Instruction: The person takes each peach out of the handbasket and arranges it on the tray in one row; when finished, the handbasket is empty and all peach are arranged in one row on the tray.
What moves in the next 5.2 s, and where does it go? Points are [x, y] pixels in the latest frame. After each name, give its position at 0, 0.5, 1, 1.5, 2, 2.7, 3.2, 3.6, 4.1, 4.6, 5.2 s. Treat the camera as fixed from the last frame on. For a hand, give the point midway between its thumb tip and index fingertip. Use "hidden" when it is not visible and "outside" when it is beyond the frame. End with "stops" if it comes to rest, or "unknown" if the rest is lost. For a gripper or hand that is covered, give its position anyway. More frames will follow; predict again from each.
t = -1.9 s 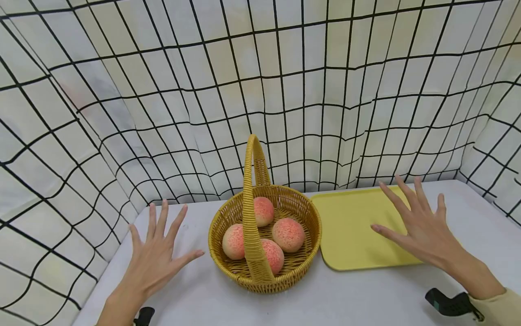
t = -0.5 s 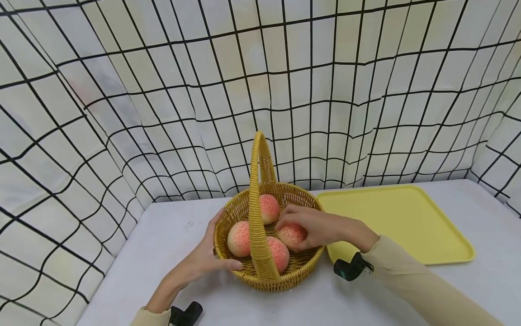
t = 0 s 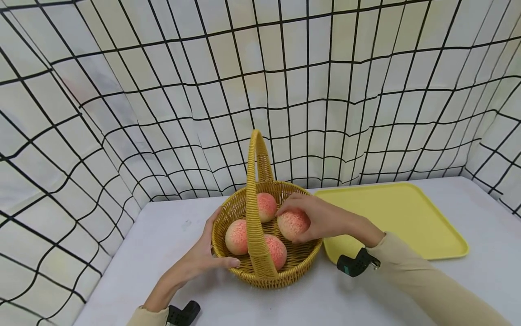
pink speckled peach: [294, 223] [338, 198] [343, 214] [339, 214] stops
reddish-pink peach: [272, 253] [272, 253] [272, 253] [272, 253] [272, 253] [272, 253] [274, 250] [273, 251] [283, 228] [353, 192] [368, 207]
right hand: [275, 228] [317, 202] [323, 215] [320, 216] [320, 216] [289, 209] [253, 251] [252, 257] [267, 235] [334, 196] [349, 208]

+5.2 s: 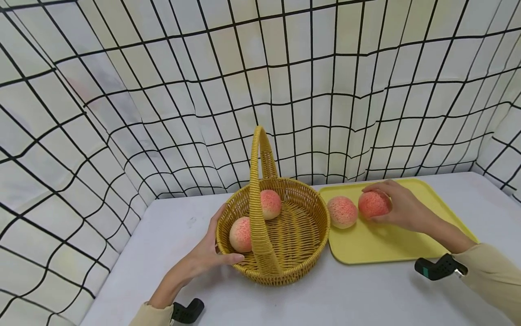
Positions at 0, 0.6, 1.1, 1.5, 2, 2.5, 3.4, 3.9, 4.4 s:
cream and pink peach: [243, 235] [243, 235] [243, 235] [243, 235] [243, 235] [243, 238] [265, 238] [272, 234] [286, 223]
right hand: [355, 205] [351, 206] [352, 199] [301, 195] [234, 231] [229, 242] [245, 241] [255, 239] [267, 228]

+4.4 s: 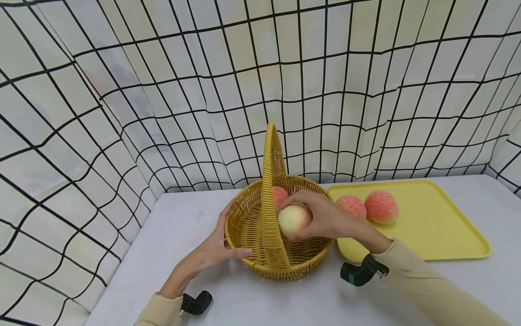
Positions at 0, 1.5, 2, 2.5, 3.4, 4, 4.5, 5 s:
cream and pink peach: [295, 220] [413, 207] [418, 208] stops
right hand: [276, 225] [392, 211] [395, 208] [393, 207] [380, 189] [269, 180] [255, 193] [257, 206]

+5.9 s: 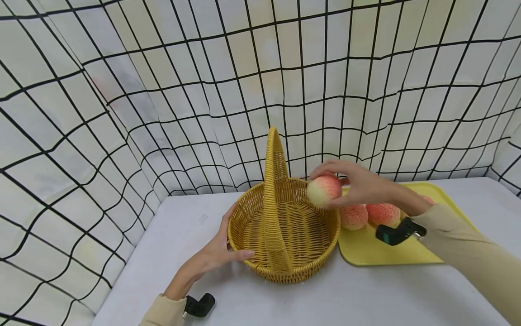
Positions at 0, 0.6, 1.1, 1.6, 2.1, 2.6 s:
cream and pink peach: [324, 191] [455, 182] [461, 208] [457, 211] [453, 211] [452, 211]
right hand: [306, 194] [434, 182] [438, 206] [434, 209] stops

